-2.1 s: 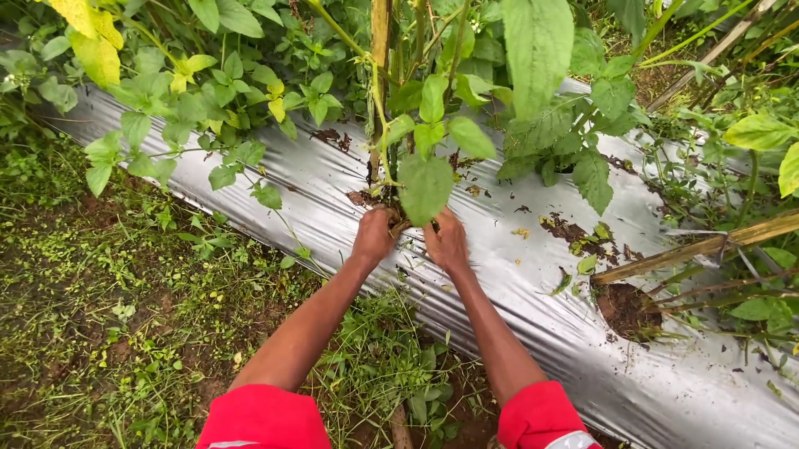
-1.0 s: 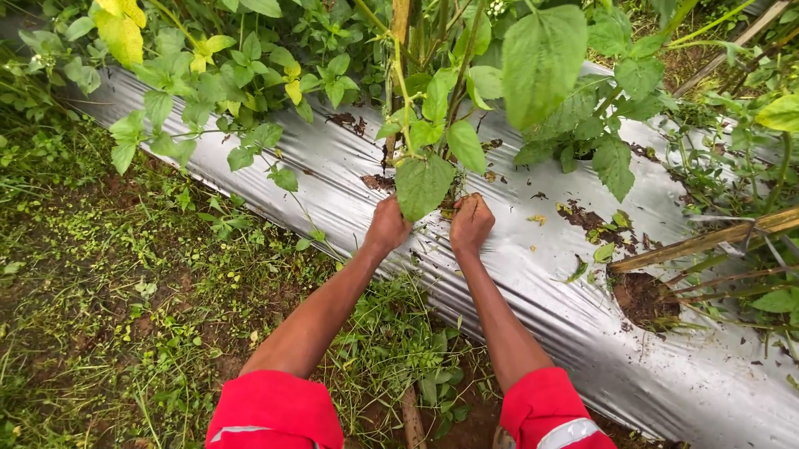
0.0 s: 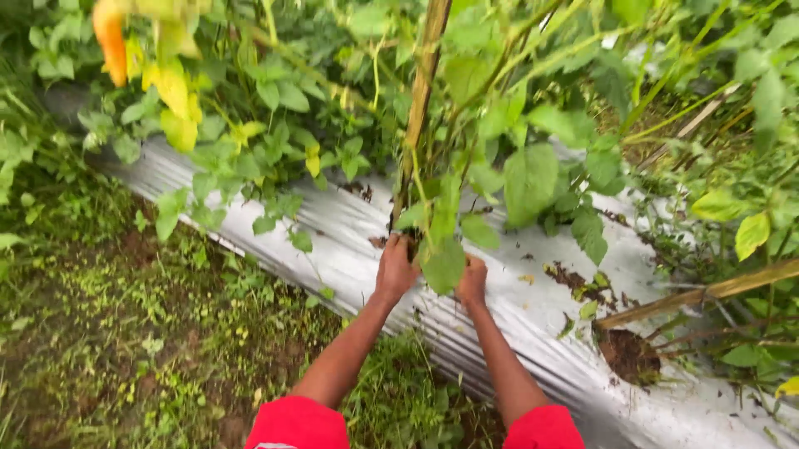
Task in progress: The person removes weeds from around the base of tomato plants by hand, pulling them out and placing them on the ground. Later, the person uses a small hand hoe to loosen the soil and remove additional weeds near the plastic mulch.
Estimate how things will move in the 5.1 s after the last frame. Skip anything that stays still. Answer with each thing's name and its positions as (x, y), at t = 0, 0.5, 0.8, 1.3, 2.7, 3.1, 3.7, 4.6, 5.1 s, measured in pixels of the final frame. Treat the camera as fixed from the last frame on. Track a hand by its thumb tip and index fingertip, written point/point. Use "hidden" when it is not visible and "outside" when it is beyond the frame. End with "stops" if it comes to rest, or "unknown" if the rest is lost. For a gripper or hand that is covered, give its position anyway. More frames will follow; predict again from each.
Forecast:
tall broad-leaved weed: (456, 206) (456, 206) (456, 206) (456, 206) (456, 206) (426, 202) (442, 204) (385, 202) (229, 274)
left hand: (412, 261)/(412, 240) (408, 249)/(415, 242) (404, 263)/(408, 245) (408, 253)/(406, 267) (431, 272)/(411, 249) (401, 262)/(409, 255) (402, 358)/(398, 367) (408, 265)/(407, 254) (372, 272)/(376, 274)
right hand: (465, 255)/(459, 267) (464, 242)/(459, 253) (459, 246)/(455, 256) (462, 249)/(458, 259) (453, 257)/(451, 260) (442, 258)/(443, 256) (436, 301)/(435, 295) (430, 271)/(426, 260) (428, 272)/(426, 261)

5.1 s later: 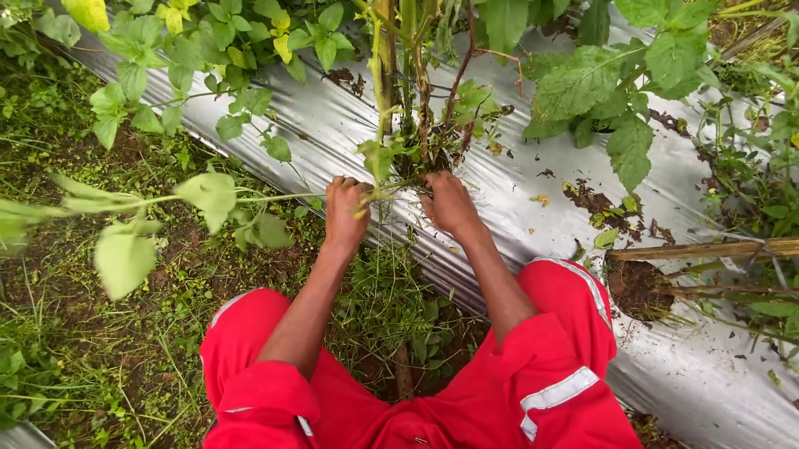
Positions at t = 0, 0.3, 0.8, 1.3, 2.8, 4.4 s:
tall broad-leaved weed: (200, 197) (250, 210) (186, 219) (267, 273) (332, 294) (340, 267)
left hand: (362, 198)/(368, 199) (394, 192)/(379, 195) (390, 195)/(383, 182) (410, 198)/(409, 206) (407, 181)/(406, 183) (403, 237)/(400, 239)
right hand: (426, 202)/(426, 188) (424, 199)/(422, 186) (421, 196)/(424, 182) (426, 191)/(430, 182) (448, 217)/(438, 214) (408, 201)/(406, 206)

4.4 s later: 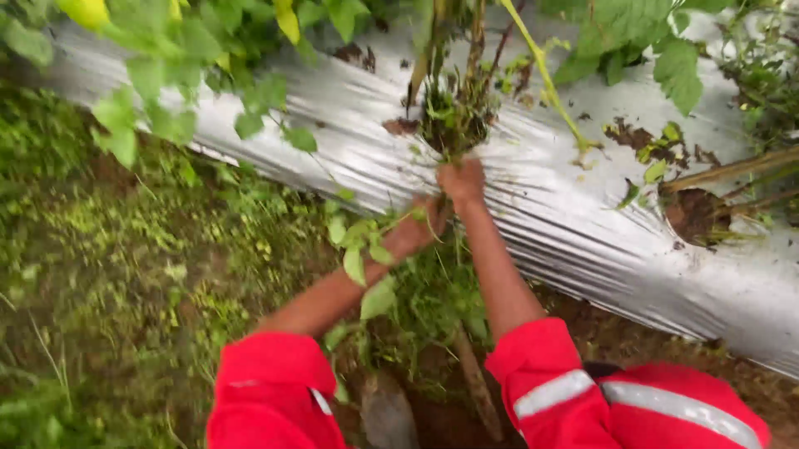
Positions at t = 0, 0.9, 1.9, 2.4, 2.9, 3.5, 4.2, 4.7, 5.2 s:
tall broad-leaved weed: (381, 256) (406, 258) (416, 258) (441, 248) (450, 253) (449, 256) (452, 242) (462, 258) (457, 256)
left hand: (448, 209)/(442, 213) (451, 249)/(441, 254) (454, 156)/(445, 164) (447, 157)/(446, 168) (452, 162)/(454, 174) (453, 164)/(462, 176) (467, 151)/(461, 173) (471, 151)/(465, 171) (463, 152)/(465, 170)
right hand: (445, 171)/(442, 177) (474, 158)/(465, 178) (460, 160)/(448, 181) (454, 159)/(458, 181) (456, 159)/(455, 180) (460, 166)/(459, 187) (464, 139)/(471, 146) (472, 138)/(477, 157) (479, 136)/(481, 148)

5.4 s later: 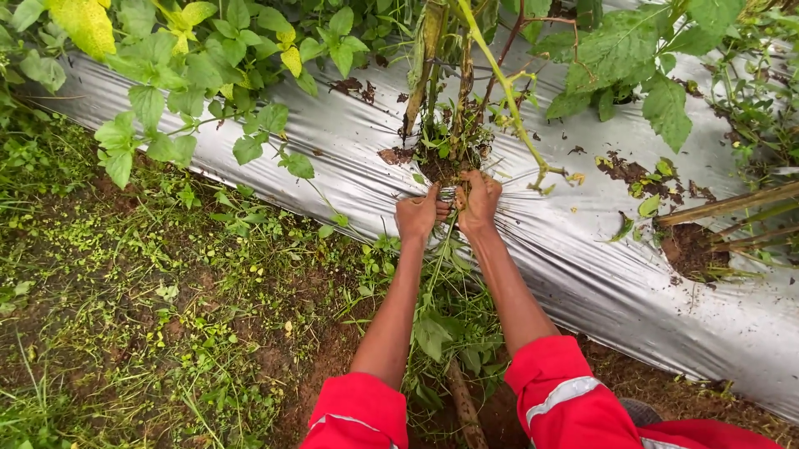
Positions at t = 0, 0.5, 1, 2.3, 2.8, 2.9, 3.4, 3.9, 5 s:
tall broad-leaved weed: (433, 289) (436, 283) (447, 297) (448, 302) (454, 328) (457, 337) (470, 321) stops
left hand: (440, 185)/(445, 202) (439, 186)/(444, 202) (441, 191)/(444, 205) (432, 197)/(434, 220) (435, 196)/(436, 213) (442, 192)/(439, 209) (424, 179)/(418, 164) (439, 162)/(446, 131) (428, 163)/(412, 143)
right hand: (466, 169)/(466, 180) (466, 165)/(470, 175) (456, 171)/(457, 186) (462, 192)/(472, 220) (468, 242)/(475, 270) (460, 255)/(468, 277) (462, 215)/(476, 220) (475, 202)/(482, 213) (481, 199)/(486, 210)

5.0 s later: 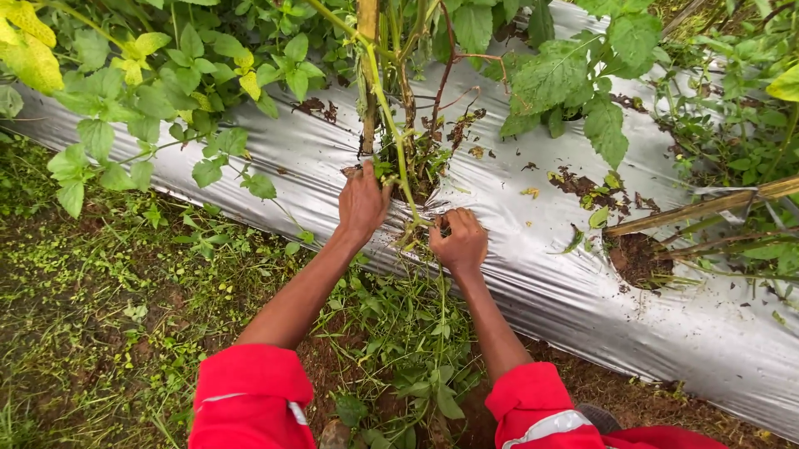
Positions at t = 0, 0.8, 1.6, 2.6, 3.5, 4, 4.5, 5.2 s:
left hand: (387, 186)/(373, 168) (400, 190)/(400, 171) (402, 201)/(389, 209) (414, 335)/(418, 335) (372, 218)/(363, 215) (371, 189)/(367, 182) (388, 190)/(399, 170) (395, 188)/(401, 165)
right hand: (441, 219)/(446, 229) (442, 221)/(443, 227) (441, 221)/(443, 230) (442, 216)/(438, 211) (440, 212)/(442, 229) (436, 196)/(429, 203) (399, 122)/(407, 115) (433, 187)/(430, 195)

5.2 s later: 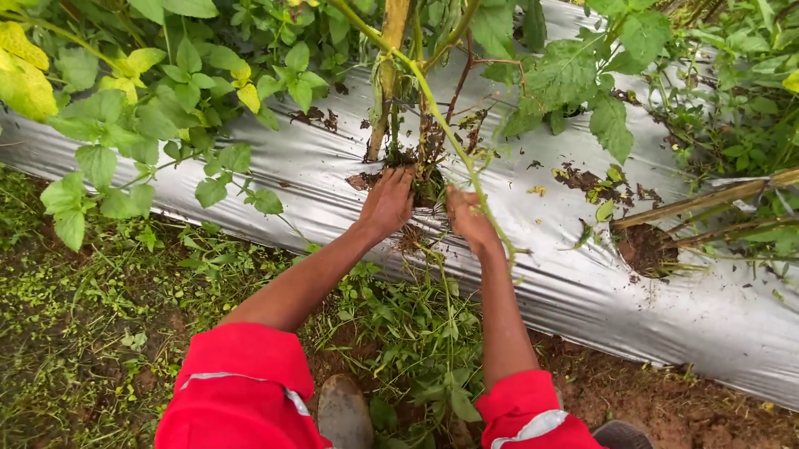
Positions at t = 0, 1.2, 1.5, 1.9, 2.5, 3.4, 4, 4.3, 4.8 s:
small clump of thin weeds: hidden (425, 175) (423, 176) (427, 184) (449, 191) (422, 182) (419, 191) (421, 215) (398, 323)
left hand: (409, 195)/(412, 170) (409, 192)/(412, 190) (405, 190)/(408, 188) (408, 199)/(401, 196) (401, 201)/(402, 202) (395, 196)/(400, 187) (400, 191)/(407, 184) (413, 193)/(417, 190) (391, 204)/(386, 198)
right hand: (448, 191)/(443, 199) (434, 193)/(439, 187) (437, 190)/(432, 187) (442, 188)/(433, 185) (457, 182)/(442, 189) (419, 202)/(414, 191) (415, 203)/(419, 198) (421, 198)/(422, 204) (404, 326)/(389, 311)

